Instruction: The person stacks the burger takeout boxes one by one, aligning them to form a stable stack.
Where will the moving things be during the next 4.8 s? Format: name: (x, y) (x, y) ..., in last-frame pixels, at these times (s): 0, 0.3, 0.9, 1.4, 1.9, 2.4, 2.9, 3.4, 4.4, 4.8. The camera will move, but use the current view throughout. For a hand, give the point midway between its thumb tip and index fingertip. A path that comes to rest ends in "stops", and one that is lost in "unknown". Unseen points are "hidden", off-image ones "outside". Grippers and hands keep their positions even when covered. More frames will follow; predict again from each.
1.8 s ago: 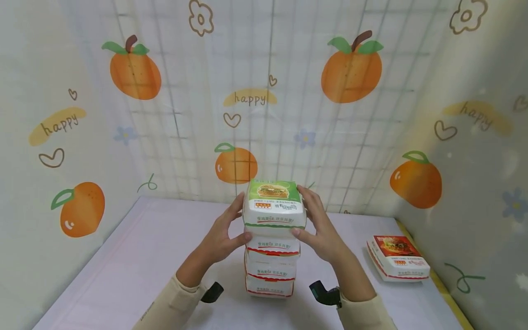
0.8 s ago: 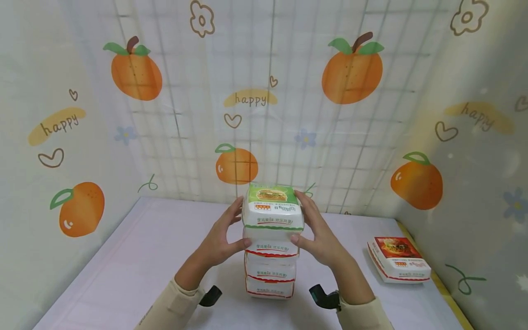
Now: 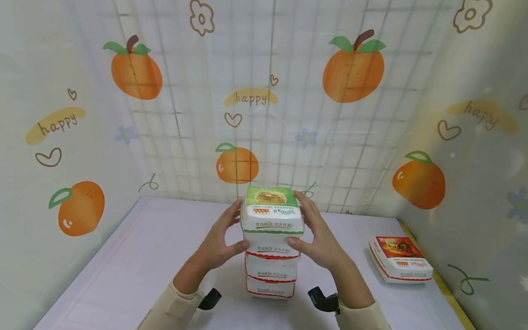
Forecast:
red-topped burger box: (400, 259) (400, 259) (400, 259) (400, 259) (400, 259) (396, 259) (396, 258) (393, 256) (386, 256) (385, 254)
left hand: (265, 217) (265, 217) (265, 218) (264, 214) (262, 211) (260, 207) stops
right hand: (305, 212) (304, 213) (307, 213) (334, 214) (373, 224) (396, 238) (405, 242) (403, 246) (405, 247) (402, 251)

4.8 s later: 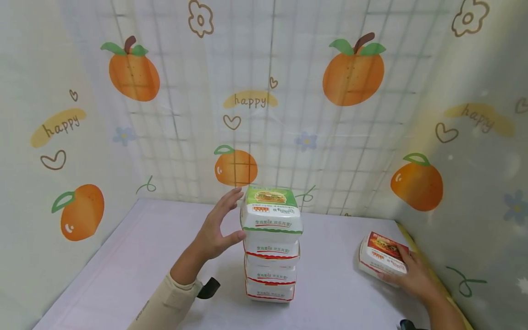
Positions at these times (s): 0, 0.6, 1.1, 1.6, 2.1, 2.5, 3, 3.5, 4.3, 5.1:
red-topped burger box: (385, 257) (382, 257) (380, 256) (382, 255) (382, 238) (378, 226) (377, 216) (367, 203) (336, 193) (312, 182)
right hand: (402, 253) (399, 253) (397, 254) (402, 250) (404, 236) (401, 224) (402, 214) (391, 204) (364, 192) (340, 181)

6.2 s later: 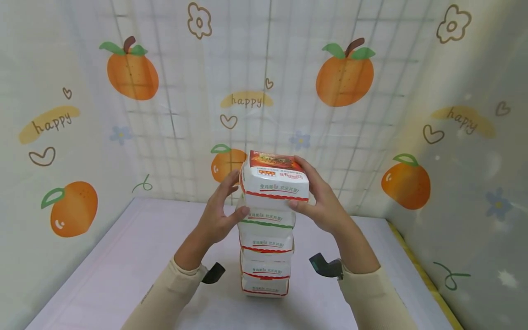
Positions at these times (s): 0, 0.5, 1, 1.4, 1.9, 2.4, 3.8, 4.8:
left hand: (262, 188) (264, 190) (264, 192) (263, 193) (261, 195) (264, 201) (269, 202) (265, 205)
right hand: (306, 179) (305, 180) (305, 181) (306, 184) (306, 186) (304, 186) (305, 189) (303, 193)

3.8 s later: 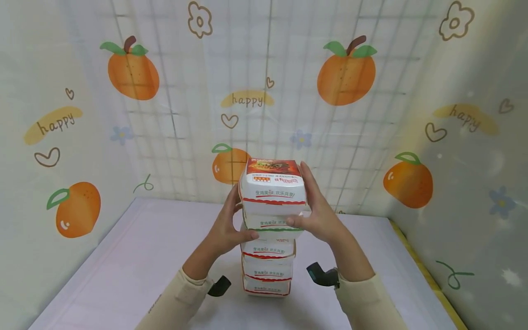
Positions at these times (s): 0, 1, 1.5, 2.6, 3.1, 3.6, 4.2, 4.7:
left hand: (271, 202) (267, 205) (264, 217) (266, 217) (267, 219) (265, 216) (263, 207) (263, 205)

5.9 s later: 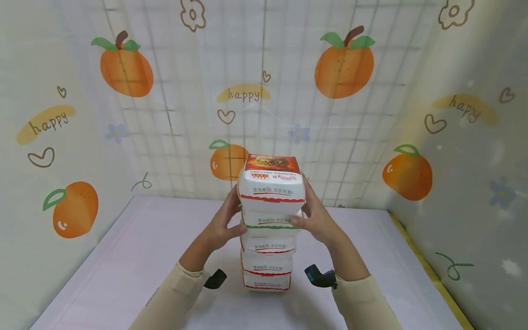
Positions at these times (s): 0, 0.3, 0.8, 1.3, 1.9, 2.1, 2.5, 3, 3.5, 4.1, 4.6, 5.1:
green-topped burger box: (271, 223) (269, 222) (272, 222) (272, 222) (271, 220) (271, 221) (272, 222) (273, 222) (274, 220) (277, 221) (284, 227) (278, 222)
red-topped burger box: (271, 184) (270, 184) (273, 184) (273, 182) (272, 181) (273, 182) (275, 182) (276, 182) (278, 180) (279, 181) (283, 188) (280, 185)
left hand: (263, 200) (262, 201) (266, 200) (256, 189) (258, 175) (260, 174) (262, 174) (262, 177) (264, 178) (270, 184) (280, 192) (272, 189)
right hand: (303, 191) (303, 192) (306, 191) (306, 192) (304, 192) (304, 192) (304, 192) (307, 190) (309, 188) (314, 188) (322, 191) (317, 188)

